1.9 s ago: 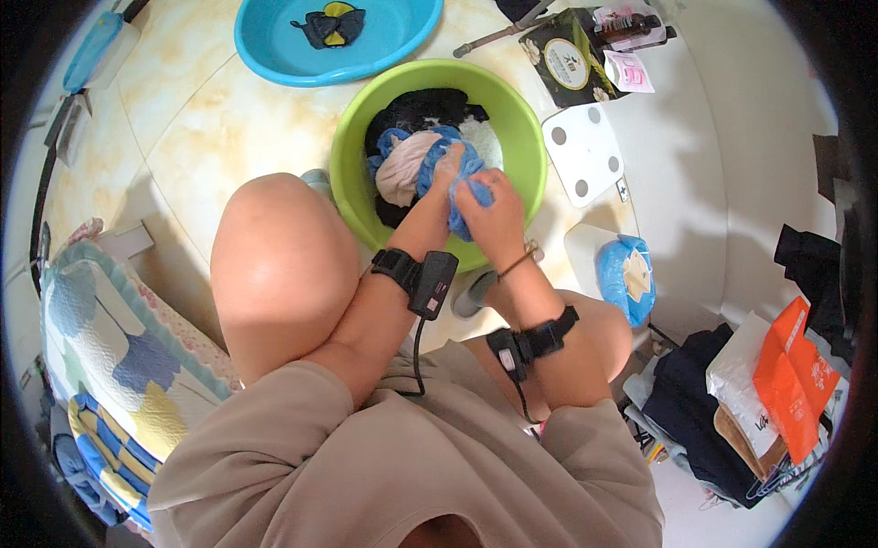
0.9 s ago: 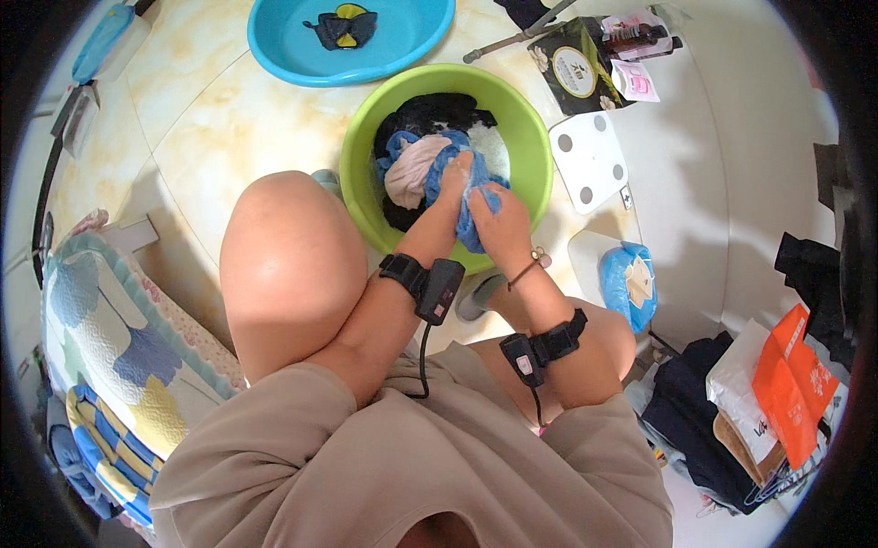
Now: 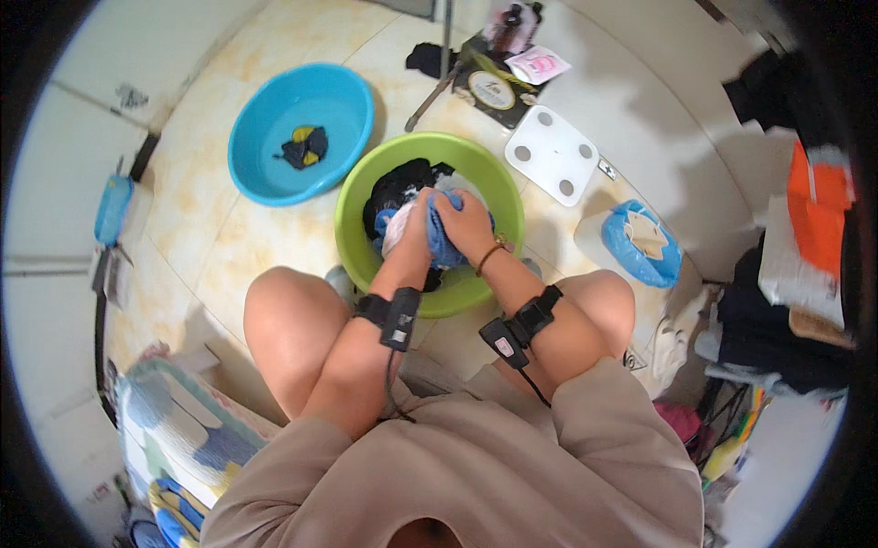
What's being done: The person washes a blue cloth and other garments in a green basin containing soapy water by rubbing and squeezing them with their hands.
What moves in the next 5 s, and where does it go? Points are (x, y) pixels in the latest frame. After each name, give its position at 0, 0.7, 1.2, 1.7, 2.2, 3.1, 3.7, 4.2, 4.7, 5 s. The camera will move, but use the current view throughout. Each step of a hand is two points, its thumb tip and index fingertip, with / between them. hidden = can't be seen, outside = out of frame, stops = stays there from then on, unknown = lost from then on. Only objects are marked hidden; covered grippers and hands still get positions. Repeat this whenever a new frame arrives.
blue and pale pink fleece garment: (438, 230) (421, 195) (415, 189) (429, 161) (428, 140) (424, 185) (412, 202) (437, 216) (430, 199) (438, 228)
left hand: (426, 191)/(441, 201) (398, 147)/(408, 129) (411, 144)/(430, 122) (378, 78)/(398, 77) (326, 75)/(368, 59) (422, 126)/(438, 129) (396, 151)/(410, 167) (444, 170)/(452, 182) (430, 162)/(434, 167) (457, 161)/(459, 172)
right hand: (439, 195)/(450, 195) (432, 206)/(442, 212) (423, 214)/(416, 182) (434, 142)/(439, 115) (451, 82)/(445, 57) (450, 187)/(443, 147) (420, 184)/(428, 173) (450, 165)/(451, 177) (422, 190)/(428, 200) (454, 161)/(454, 173)

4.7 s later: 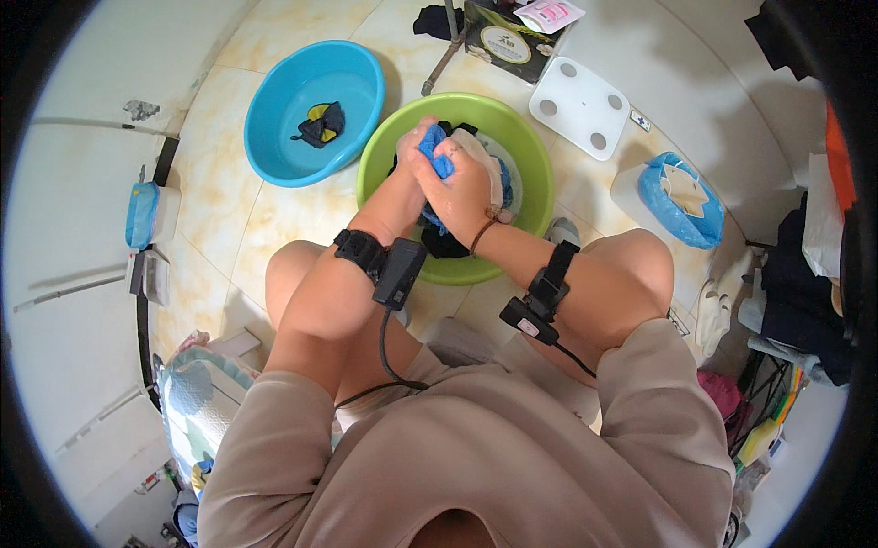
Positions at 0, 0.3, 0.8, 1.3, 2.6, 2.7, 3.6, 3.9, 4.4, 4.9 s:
blue and pale pink fleece garment: (439, 162) (450, 191) (429, 179) (474, 185) (427, 166) (428, 166) (463, 176) (455, 176) (471, 174) (437, 169)
left hand: (437, 123)/(443, 127) (461, 118)/(465, 130) (424, 119)/(428, 131) (477, 146)/(481, 163) (438, 115)/(444, 123) (439, 115)/(446, 125) (462, 129)/(469, 143) (464, 129)/(462, 144) (466, 122)/(476, 130) (454, 125)/(463, 138)
right hand: (423, 154)/(434, 163) (458, 118)/(462, 132) (439, 138)/(438, 149) (480, 117)/(460, 130) (440, 132)/(437, 153) (443, 126)/(439, 148) (479, 114)/(466, 132) (472, 117)/(460, 131) (479, 102)/(469, 118) (458, 119)/(449, 140)

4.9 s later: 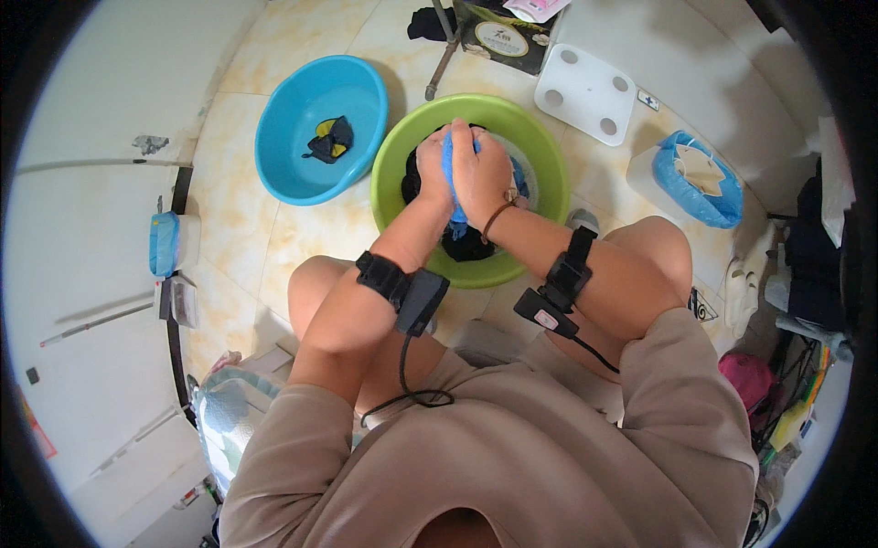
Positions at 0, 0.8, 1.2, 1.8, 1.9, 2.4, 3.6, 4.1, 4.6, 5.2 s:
blue and pale pink fleece garment: (450, 175) (480, 198) (474, 165) (451, 173) (456, 173) (477, 174) (414, 122) (465, 173) (470, 170) (450, 194)
left hand: (463, 130)/(473, 142) (475, 140)/(490, 149) (435, 132)/(442, 137) (440, 102)/(452, 121) (436, 102)/(443, 128) (477, 130)/(474, 143) (318, 61)/(375, 51) (446, 161)/(441, 149) (460, 158)/(448, 143) (497, 208)/(495, 192)
right hand: (464, 124)/(459, 145) (473, 107)/(479, 129) (425, 158)/(436, 172) (465, 129)/(461, 146) (464, 124)/(460, 140) (474, 94)/(455, 114) (386, 84)/(375, 50) (453, 141)/(453, 119) (487, 185)/(492, 156) (502, 184)/(497, 183)

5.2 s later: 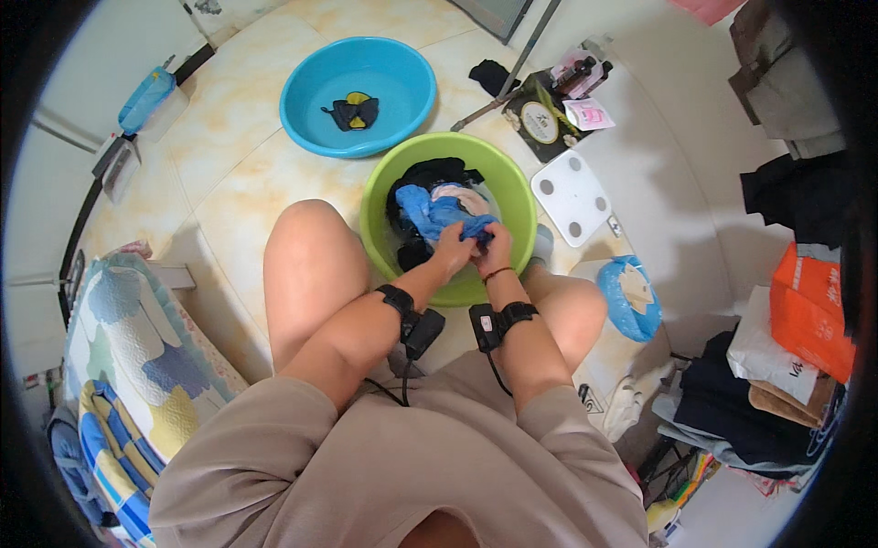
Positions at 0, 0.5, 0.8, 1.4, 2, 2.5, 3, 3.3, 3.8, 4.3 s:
blue and pale pink fleece garment: (447, 214) (446, 216) (453, 207) (446, 207) (458, 209) (465, 216) (462, 218) (452, 225) (447, 226) (465, 220)
left hand: (479, 244)/(480, 233) (482, 244)/(482, 233) (456, 205)/(478, 218) (465, 211)/(475, 211) (470, 202)/(483, 209) (487, 218)/(492, 224) (481, 224)/(486, 232) (460, 242)/(453, 234) (447, 266)/(447, 260) (457, 226)/(452, 196)
right hand: (492, 228)/(489, 226) (485, 217)/(493, 221) (465, 225)/(470, 230) (464, 208)/(471, 224) (470, 228)/(480, 235) (505, 216)/(496, 230) (494, 218)/(495, 229) (490, 250)/(493, 250) (469, 236)/(481, 237) (491, 207)/(496, 203)

